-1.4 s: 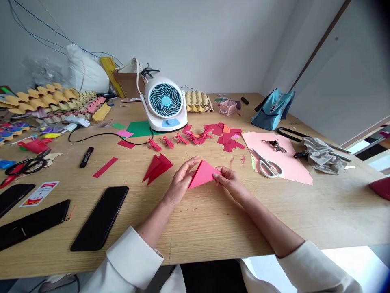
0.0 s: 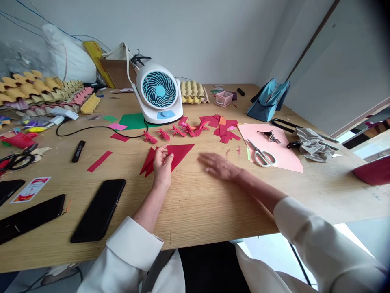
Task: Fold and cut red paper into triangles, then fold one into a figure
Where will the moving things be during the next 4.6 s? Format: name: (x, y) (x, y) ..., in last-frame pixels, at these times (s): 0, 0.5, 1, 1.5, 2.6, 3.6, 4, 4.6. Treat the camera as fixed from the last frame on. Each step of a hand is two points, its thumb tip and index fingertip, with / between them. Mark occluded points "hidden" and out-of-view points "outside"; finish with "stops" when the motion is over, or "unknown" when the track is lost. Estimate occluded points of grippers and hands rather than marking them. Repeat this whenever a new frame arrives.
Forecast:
red folded paper triangle: (178, 154) (180, 158) (198, 169) (201, 170) (201, 173) (203, 171) (203, 171) (206, 172)
left hand: (174, 155)/(169, 147) (175, 156)/(172, 148) (192, 167)/(194, 156) (198, 171)/(196, 158) (210, 187)/(201, 173) (208, 182)/(204, 172) (205, 180)/(205, 171) (205, 177)/(204, 172)
right hand: (206, 173)/(198, 161) (202, 163)/(196, 158) (208, 169)/(208, 165) (212, 169)/(211, 166) (214, 170)/(212, 166) stops

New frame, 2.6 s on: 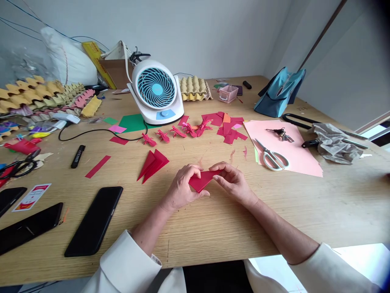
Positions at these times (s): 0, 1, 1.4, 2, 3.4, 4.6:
red folded paper triangle: (200, 180) (203, 178) (203, 177) (207, 178) (204, 185) (206, 189)
left hand: (211, 195)/(200, 179) (208, 191)/(204, 178) (205, 188)/(205, 177) (205, 185)/(205, 178) (205, 182)/(202, 184) (203, 188)/(201, 190)
right hand: (215, 177)/(213, 171) (214, 175)/(213, 170) (214, 177)/(213, 170) (216, 178)/(213, 169) (213, 182)/(216, 181) (223, 183)/(219, 184)

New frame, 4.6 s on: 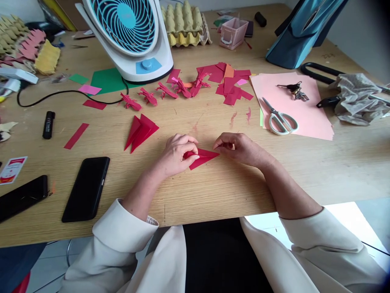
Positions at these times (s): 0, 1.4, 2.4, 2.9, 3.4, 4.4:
left hand: (197, 156)/(195, 158) (205, 158)/(205, 161) (202, 154)/(201, 158) (202, 154)/(201, 157) (204, 155)/(201, 158) (214, 158)/(222, 160)
right hand: (219, 149)/(215, 151) (221, 160)/(221, 163) (229, 176)/(218, 166) (229, 174)/(217, 161) (229, 174)/(216, 162) (233, 175)/(224, 167)

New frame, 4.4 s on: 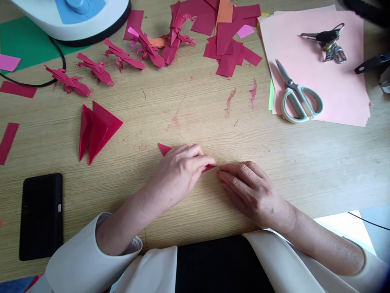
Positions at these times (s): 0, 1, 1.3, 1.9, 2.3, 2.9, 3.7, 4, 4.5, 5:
red folded paper triangle: (189, 160) (191, 162) (190, 162) (190, 162) (188, 161) (187, 163) (185, 167) (183, 167) stops
left hand: (204, 166)/(214, 167) (203, 162)/(209, 166) (204, 162)/(209, 165) (203, 162)/(206, 167) (195, 157)/(194, 165) (197, 161)/(191, 170) (190, 158)/(183, 166) (186, 158)/(180, 167) (185, 158)/(181, 164) (182, 156)/(178, 162)
right hand: (228, 186)/(217, 177) (226, 183)/(213, 169) (225, 182)/(211, 168) (224, 183)/(211, 169) (223, 183)/(211, 169) (220, 184)/(206, 170) (218, 182)/(208, 168) (218, 182)/(206, 168) (213, 188)/(204, 167) (213, 188)/(203, 166)

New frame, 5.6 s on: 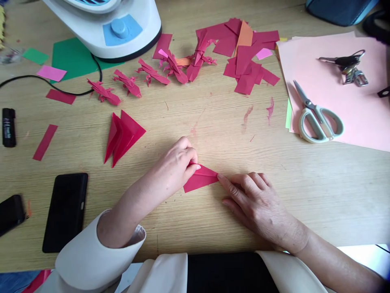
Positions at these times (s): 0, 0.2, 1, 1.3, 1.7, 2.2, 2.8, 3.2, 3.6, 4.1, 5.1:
red folded paper triangle: (196, 176) (196, 176) (192, 170) (192, 171) (192, 169) (192, 169) (192, 170) (192, 171) (192, 171) (197, 172) (165, 168)
left hand: (197, 164)/(193, 170) (195, 165)/(192, 170) (198, 192)/(215, 177) (200, 194)/(214, 177) (200, 195)/(214, 175) (211, 202)/(213, 174) (217, 210)/(213, 174) (218, 209)/(213, 173) (210, 203)/(195, 172) (205, 199)/(190, 172) (171, 184)/(172, 159)
right hand: (226, 200)/(220, 176) (226, 200)/(219, 177) (225, 199)/(219, 178) (225, 199)/(218, 178) (225, 199)/(219, 177) (224, 200)/(217, 178) (224, 200)/(217, 179) (224, 198)/(220, 179) (225, 199)/(219, 179) (228, 194)/(226, 179) (184, 189)/(198, 179)

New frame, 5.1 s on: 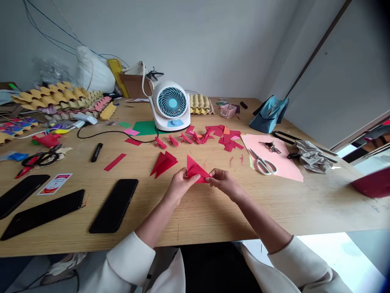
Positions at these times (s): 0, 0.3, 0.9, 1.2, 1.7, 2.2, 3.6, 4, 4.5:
red folded paper triangle: (196, 171) (195, 167) (200, 158) (199, 162) (197, 165) (196, 163) (193, 168) (202, 172) (207, 170)
left hand: (200, 174)/(197, 170) (204, 169)/(202, 168) (207, 163)/(205, 163) (207, 168)/(204, 168) (200, 164)/(196, 165) (195, 158)/(190, 161) (198, 162)/(197, 165) (207, 166)/(211, 170) (205, 167)/(204, 174)
right hand: (205, 179)/(209, 181) (200, 174)/(204, 175) (203, 167)/(206, 171) (200, 170)/(206, 174) (201, 174)/(206, 177) (203, 172)/(207, 178) (209, 164)/(205, 163) (211, 164)/(212, 168) (210, 164)/(211, 165)

